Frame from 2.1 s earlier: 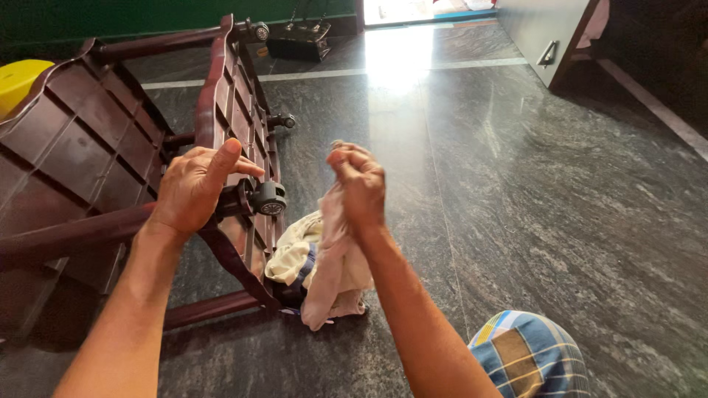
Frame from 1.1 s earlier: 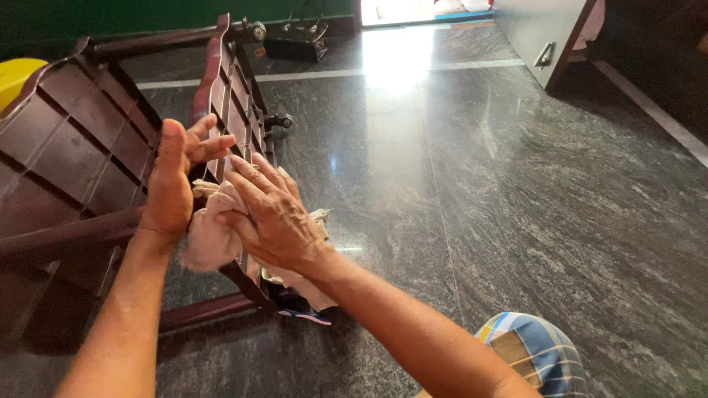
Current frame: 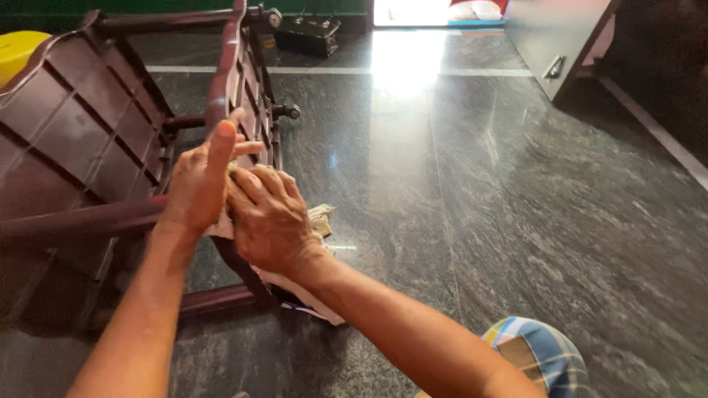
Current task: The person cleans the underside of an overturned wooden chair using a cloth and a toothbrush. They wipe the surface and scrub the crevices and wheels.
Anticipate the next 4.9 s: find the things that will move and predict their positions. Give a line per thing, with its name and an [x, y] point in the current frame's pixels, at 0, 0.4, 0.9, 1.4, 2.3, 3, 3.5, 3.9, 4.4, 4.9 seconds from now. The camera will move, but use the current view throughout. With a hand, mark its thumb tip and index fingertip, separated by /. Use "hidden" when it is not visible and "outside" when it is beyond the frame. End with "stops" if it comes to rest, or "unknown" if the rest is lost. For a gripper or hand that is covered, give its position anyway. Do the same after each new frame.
beige cleaning cloth: [293, 287] [273, 254] [280, 266] [277, 259] [275, 244] [295, 241] [298, 267] [293, 254] [279, 269] [276, 272]
left hand: [223, 125]/[238, 112] [196, 111]/[231, 130] [197, 118]/[228, 111] [186, 125]/[218, 114] [200, 119]/[243, 129] [204, 128]/[242, 139] [213, 131]/[209, 131] [220, 135]/[220, 135] [191, 147]/[214, 136] [182, 146]/[209, 140]
right hand: [233, 209]/[223, 175] [222, 178]/[232, 185] [228, 173]/[242, 181] [227, 179]/[241, 188] [277, 160]/[246, 156] [283, 147]/[261, 147] [237, 242]/[226, 238] [228, 237]/[225, 237] [205, 244]/[202, 240] [210, 255]/[200, 246]

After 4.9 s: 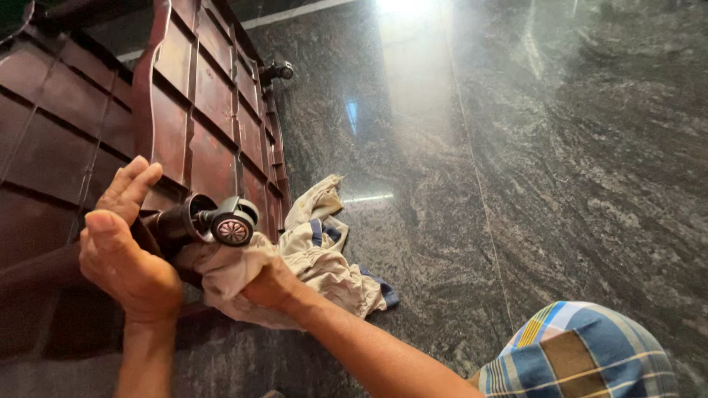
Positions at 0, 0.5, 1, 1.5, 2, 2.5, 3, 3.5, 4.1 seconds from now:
beige cleaning cloth: [301, 279] [300, 270] [291, 256] [318, 255] [304, 270] [300, 275] [299, 273] [304, 282] [316, 268]
left hand: [94, 215]/[157, 176] [44, 196]/[132, 164] [174, 159]/[129, 156] [158, 166]/[133, 147] [144, 208]/[163, 200] [177, 224]/[175, 217] [175, 223]/[170, 197] [205, 229]/[171, 195] [244, 303]/[254, 277]
right hand: [225, 276]/[213, 269] [221, 263]/[213, 253] [210, 227]/[209, 212] [258, 251]/[254, 254] [237, 252]/[238, 260] [218, 275]/[219, 270] [235, 276]/[231, 282] [242, 281]/[241, 276] [288, 254]/[281, 260]

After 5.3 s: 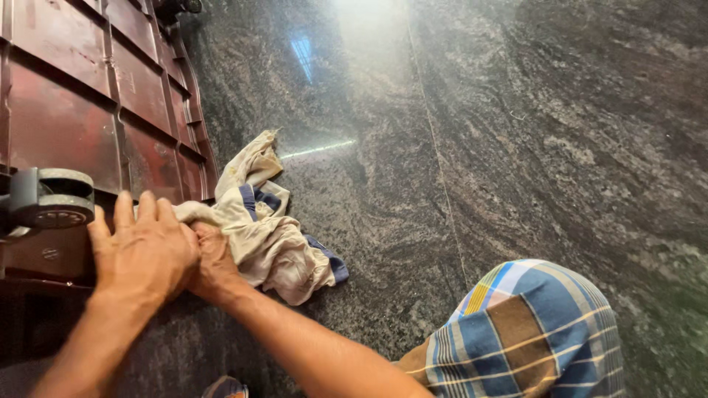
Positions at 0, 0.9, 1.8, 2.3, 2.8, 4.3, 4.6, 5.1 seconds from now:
beige cleaning cloth: [268, 249] [258, 239] [262, 241] [265, 242] [261, 240] [243, 252] [241, 254] [252, 248]
left hand: [183, 225]/[165, 198] [147, 272]/[175, 179] [150, 272]/[182, 173] [166, 281]/[187, 172] [155, 276]/[179, 170] [156, 291]/[151, 199] [173, 267]/[151, 245] [87, 240]/[23, 242]
right hand: [174, 246]/[173, 243] [165, 237]/[161, 237] [179, 257]/[186, 254] [184, 261]/[189, 260] [183, 264]/[190, 257] [205, 215]/[193, 206] [212, 202]/[206, 215] [168, 247]/[182, 235]

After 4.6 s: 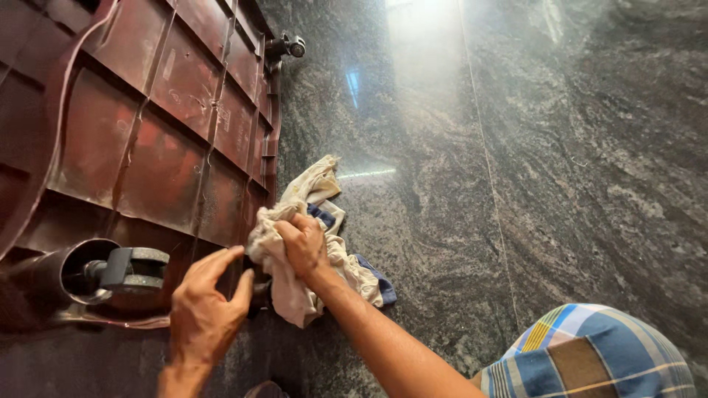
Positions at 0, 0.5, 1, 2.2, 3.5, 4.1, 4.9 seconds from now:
beige cleaning cloth: [301, 271] [312, 267] [300, 285] [313, 285] [215, 159] [235, 177] [260, 166]
left hand: [243, 274]/[229, 251] [197, 242]/[148, 236] [257, 193]/[284, 205] [229, 164]/[233, 121] [149, 77]/[146, 46] [132, 60]/[153, 43] [138, 53]/[128, 52]
right hand: [282, 220]/[274, 231] [242, 256]/[251, 246] [283, 196]/[269, 197] [351, 97]/[345, 105] [171, 161]/[159, 135] [167, 186]/[139, 172] [160, 116]/[160, 92]

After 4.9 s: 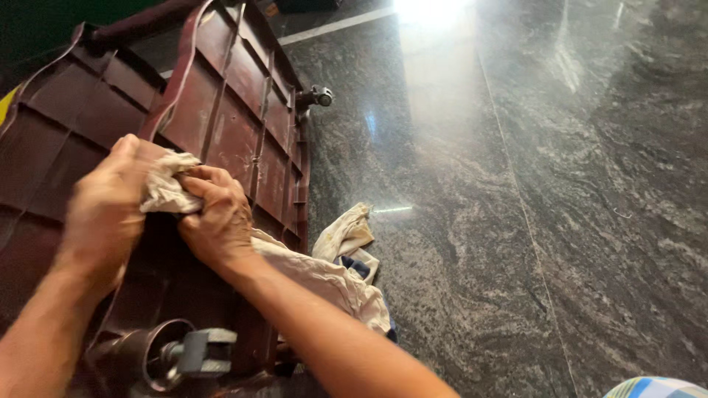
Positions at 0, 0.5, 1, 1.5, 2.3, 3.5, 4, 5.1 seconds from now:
beige cleaning cloth: [282, 263] [290, 289] [274, 329] [273, 348] [277, 339] [185, 318] [188, 325] [269, 321]
left hand: [161, 155]/[153, 145] [153, 189]/[155, 164] [49, 167]/[156, 159] [77, 181]/[159, 155] [3, 183]/[131, 142] [39, 198]/[142, 146] [59, 192]/[153, 144] [91, 195]/[176, 154]
right hand: [181, 201]/[181, 177] [205, 191]/[207, 163] [152, 227]/[166, 209] [144, 303]/[155, 294] [164, 308]/[170, 299] [171, 293]/[171, 261] [178, 322]/[161, 285] [264, 213]/[256, 198]

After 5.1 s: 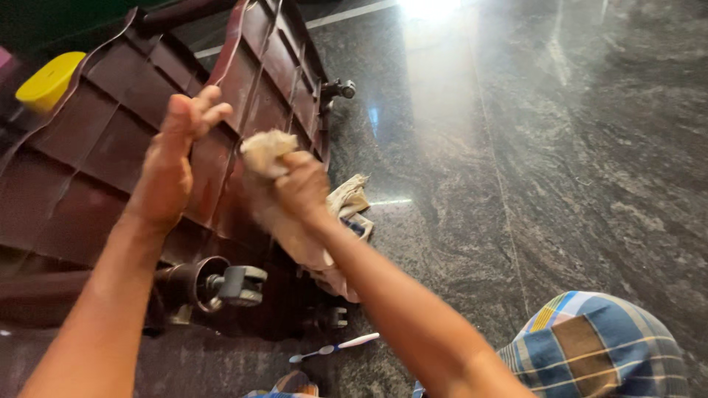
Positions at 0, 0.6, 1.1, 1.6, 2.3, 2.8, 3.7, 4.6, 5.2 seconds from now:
beige cleaning cloth: [288, 216] [308, 222] [303, 229] [332, 223] [282, 164] [290, 181] [297, 193] [321, 214] [352, 226]
blue and white toothbrush: [332, 348] [332, 348] [332, 348] [332, 369] [316, 198] [259, 202] [256, 254] [250, 215] [255, 197]
left hand: [173, 106]/[216, 98] [257, 170]/[255, 144] [278, 194]/[266, 178] [317, 170]/[307, 154] [221, 101]/[213, 80] [243, 139]/[243, 114] [243, 140]/[237, 121] [260, 169]/[261, 130] [162, 97]/[201, 86]
right hand: [277, 160]/[271, 148] [269, 159]/[261, 151] [317, 259]/[326, 237] [334, 371]/[330, 357] [327, 222]/[320, 215] [286, 228]/[271, 224] [276, 264]/[263, 249] [269, 242]/[255, 227] [261, 214]/[262, 217]

